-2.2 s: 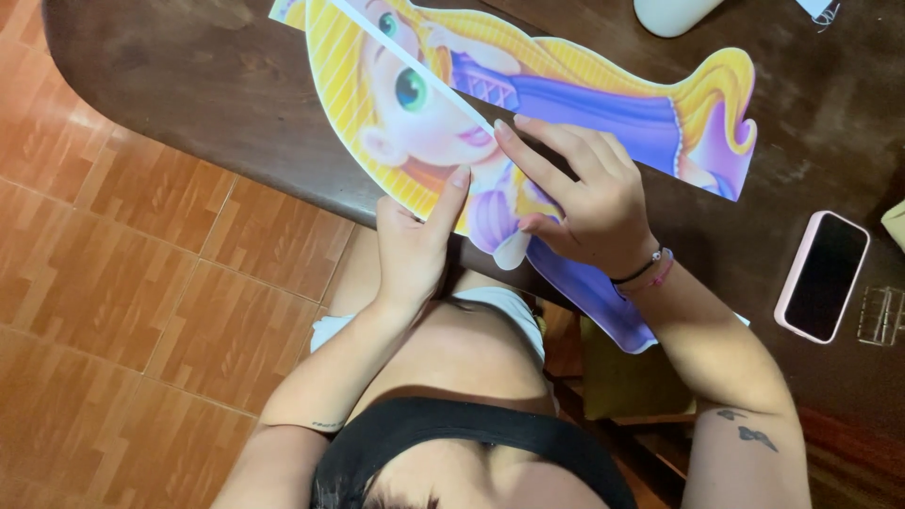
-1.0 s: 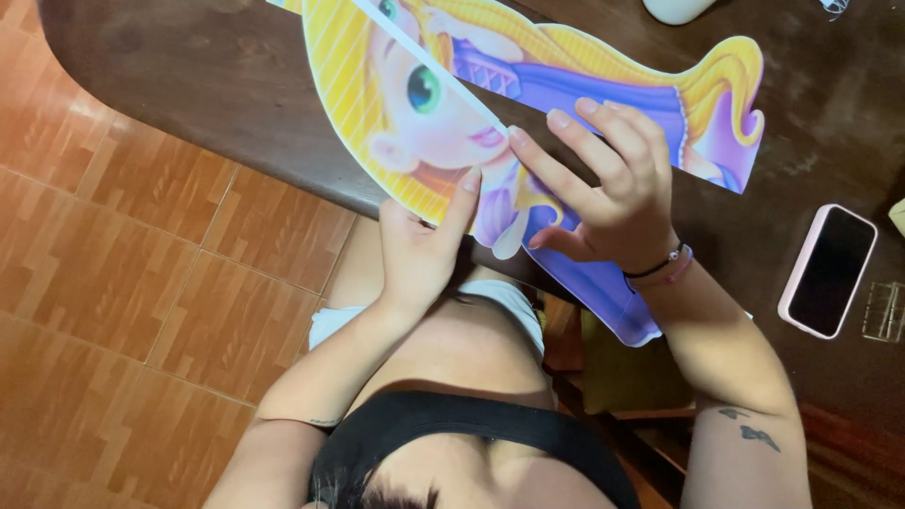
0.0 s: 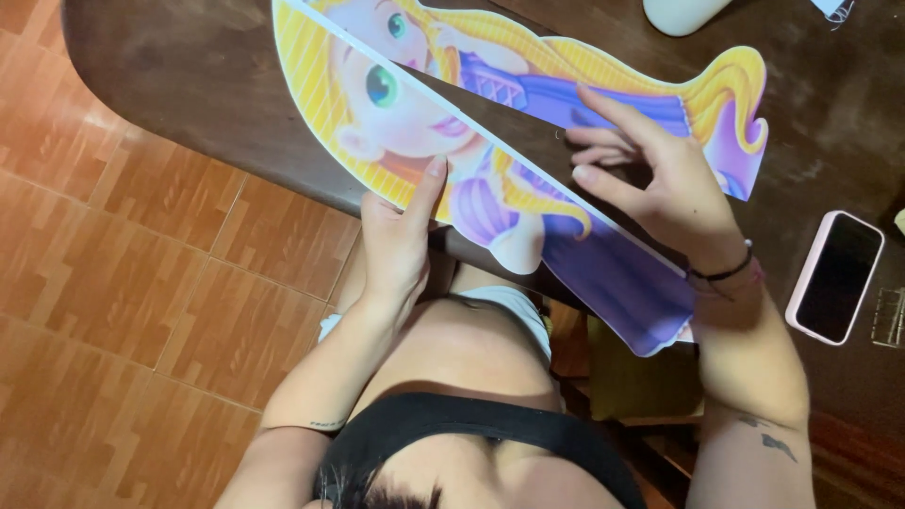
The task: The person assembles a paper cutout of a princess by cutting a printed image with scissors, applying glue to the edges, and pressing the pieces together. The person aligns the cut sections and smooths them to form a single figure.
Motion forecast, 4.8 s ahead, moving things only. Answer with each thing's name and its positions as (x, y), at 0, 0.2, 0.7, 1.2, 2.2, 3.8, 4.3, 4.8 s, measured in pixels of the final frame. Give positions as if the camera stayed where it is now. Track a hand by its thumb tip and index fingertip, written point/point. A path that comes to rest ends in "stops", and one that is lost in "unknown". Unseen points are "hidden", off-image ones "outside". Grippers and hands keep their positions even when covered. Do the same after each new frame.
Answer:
princess paper cutout half with tiara and long hair: (577, 88) (577, 88) (577, 88) (577, 88) (610, 81) (560, 134) (566, 135) (541, 123)
left hand: (438, 165)/(448, 160) (429, 159)/(444, 162) (335, 146)/(279, 109) (286, 49)/(236, 5) unknown
right hand: (578, 177)/(584, 92) (553, 221)/(550, 137) (551, 205)/(544, 127) (578, 134)/(608, 27) (699, 57)/outside (651, 117)/(660, 88) (645, 122)/(654, 93) (623, 113)/(640, 82)

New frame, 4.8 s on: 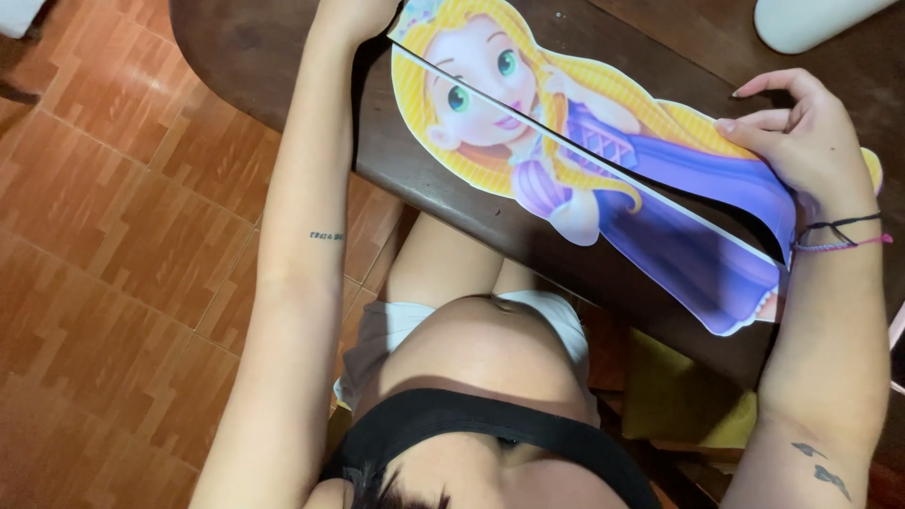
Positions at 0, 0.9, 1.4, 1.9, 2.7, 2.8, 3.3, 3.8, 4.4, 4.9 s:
left hand: outside (351, 31)/(341, 29) unknown
right hand: (719, 126)/(743, 95) (715, 125)/(741, 94) (715, 124)/(742, 93) (716, 125)/(739, 92) (706, 150)/(738, 90) (705, 150)/(738, 89) (705, 149)/(740, 83) (738, 116)/(774, 66) (753, 106)/(796, 51) (770, 95)/(808, 44)

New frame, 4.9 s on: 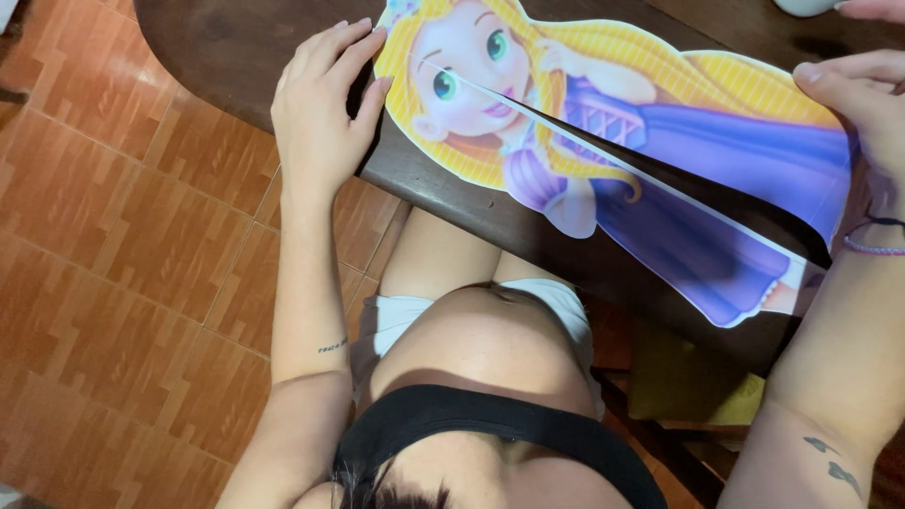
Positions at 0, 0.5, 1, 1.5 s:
princess paper cutout half with tiara and long hair: (656, 103) (650, 112) (639, 120) (634, 125)
right hand: (795, 68)/(840, 7) (772, 91)/(820, 31) (751, 102)/(788, 46) (742, 111)/(773, 56)

